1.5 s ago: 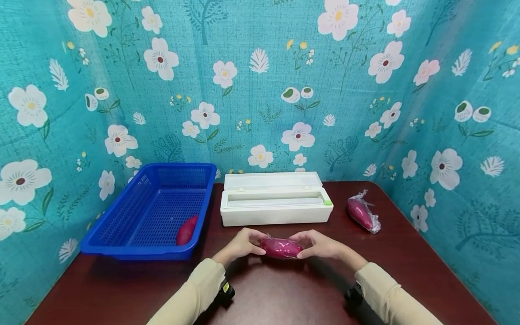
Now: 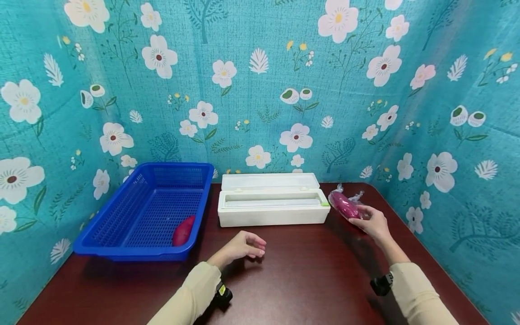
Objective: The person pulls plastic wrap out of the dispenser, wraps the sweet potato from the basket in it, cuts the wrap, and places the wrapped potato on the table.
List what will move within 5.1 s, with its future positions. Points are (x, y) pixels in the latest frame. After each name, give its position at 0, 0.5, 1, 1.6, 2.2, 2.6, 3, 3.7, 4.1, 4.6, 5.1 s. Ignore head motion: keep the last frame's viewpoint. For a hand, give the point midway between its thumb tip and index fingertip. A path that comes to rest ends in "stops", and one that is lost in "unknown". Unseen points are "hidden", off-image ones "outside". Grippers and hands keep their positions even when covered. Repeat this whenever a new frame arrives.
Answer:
plastic-wrapped purple sweet potato: (345, 207) (340, 219) (340, 221) (344, 217) stops
left hand: (269, 250) (269, 252) (267, 251) (254, 215) (243, 206) (240, 206) (239, 207) (237, 198) stops
right hand: (358, 213) (351, 224) (350, 232) (330, 206) (314, 200) (316, 203) (317, 205) (315, 200) (313, 198) (315, 197) (318, 198)

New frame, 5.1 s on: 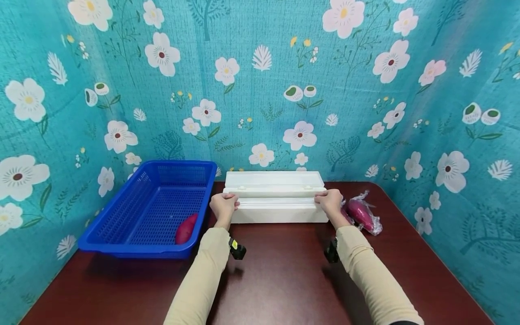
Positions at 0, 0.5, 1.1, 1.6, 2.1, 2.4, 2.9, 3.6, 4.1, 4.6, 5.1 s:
sheet of clear plastic wrap: (275, 198) (277, 194) (277, 192) (275, 192) (276, 191) (277, 190) (277, 186) (278, 183) (279, 181) (278, 178) (279, 175)
left hand: (241, 197) (242, 192) (241, 190) (241, 186) (241, 185) (241, 182) (240, 178) (239, 171) (238, 165) (237, 158) (238, 152)
right hand: (322, 198) (319, 195) (322, 192) (322, 189) (324, 187) (325, 183) (327, 178) (329, 172) (331, 165) (332, 158) (336, 154)

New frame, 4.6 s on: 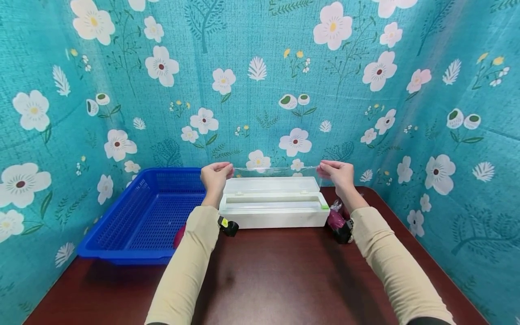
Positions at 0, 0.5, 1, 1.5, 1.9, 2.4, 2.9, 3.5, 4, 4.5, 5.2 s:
sheet of clear plastic wrap: (275, 182) (275, 179) (275, 175) (276, 174) (278, 176) (283, 190) (283, 224) (283, 258) (282, 259) stops
left hand: (235, 163) (235, 157) (233, 151) (234, 146) (234, 152) (235, 179) (235, 235) (241, 289) (240, 292) stops
right hand: (326, 162) (330, 159) (331, 151) (335, 146) (341, 151) (355, 175) (364, 227) (353, 278) (340, 286) (334, 289) (332, 289)

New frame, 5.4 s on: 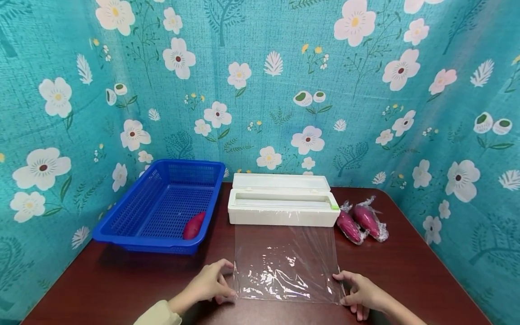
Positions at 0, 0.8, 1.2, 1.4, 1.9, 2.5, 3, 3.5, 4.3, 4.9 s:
purple sweet potato: (193, 226) (193, 226) (193, 226) (193, 226) (194, 226) (195, 226) (193, 218) (196, 200) (263, 209) (291, 249)
left hand: (241, 283) (209, 219) (201, 211) (199, 214) (194, 222) (194, 227) (192, 215) (194, 197) (260, 206) (290, 246)

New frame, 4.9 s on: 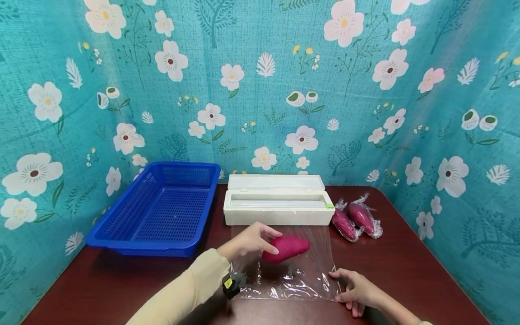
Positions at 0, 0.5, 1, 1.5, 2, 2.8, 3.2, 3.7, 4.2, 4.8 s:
purple sweet potato: (285, 248) (284, 261) (281, 263) (282, 262) (282, 262) (282, 262) (282, 262) (283, 255) stops
sheet of clear plastic wrap: (283, 258) (283, 257) (283, 256) (283, 255) (283, 256) (284, 254) (284, 248) (285, 243) (284, 242) (283, 240)
left hand: (284, 245) (284, 257) (280, 255) (253, 261) (239, 291) (243, 292) (245, 282) (248, 277) (244, 267) (242, 257)
right hand: (336, 289) (336, 289) (335, 288) (336, 285) (336, 283) (342, 282) (344, 277) (342, 268) (344, 264) (338, 258)

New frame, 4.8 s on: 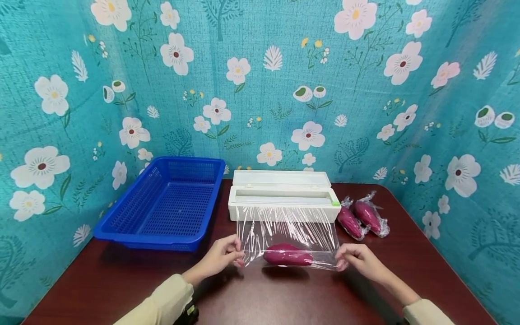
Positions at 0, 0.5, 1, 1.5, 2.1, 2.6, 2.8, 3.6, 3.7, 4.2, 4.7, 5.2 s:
purple sweet potato: (288, 255) (287, 250) (286, 249) (288, 244) (287, 235) (285, 231) (285, 230) (285, 229) (285, 228) (284, 220) (282, 223) (281, 229)
sheet of clear plastic wrap: (288, 237) (288, 236) (286, 236) (287, 232) (286, 227) (284, 224) (284, 224) (285, 222) (285, 220) (284, 217) (282, 219) (281, 223)
left hand: (246, 254) (251, 251) (252, 256) (257, 248) (256, 237) (252, 227) (253, 227) (262, 230) (262, 227) (262, 220) (262, 223) (261, 229)
right hand: (343, 257) (338, 254) (326, 262) (327, 253) (329, 234) (325, 233) (320, 235) (315, 233) (315, 231) (310, 217) (308, 222) (306, 229)

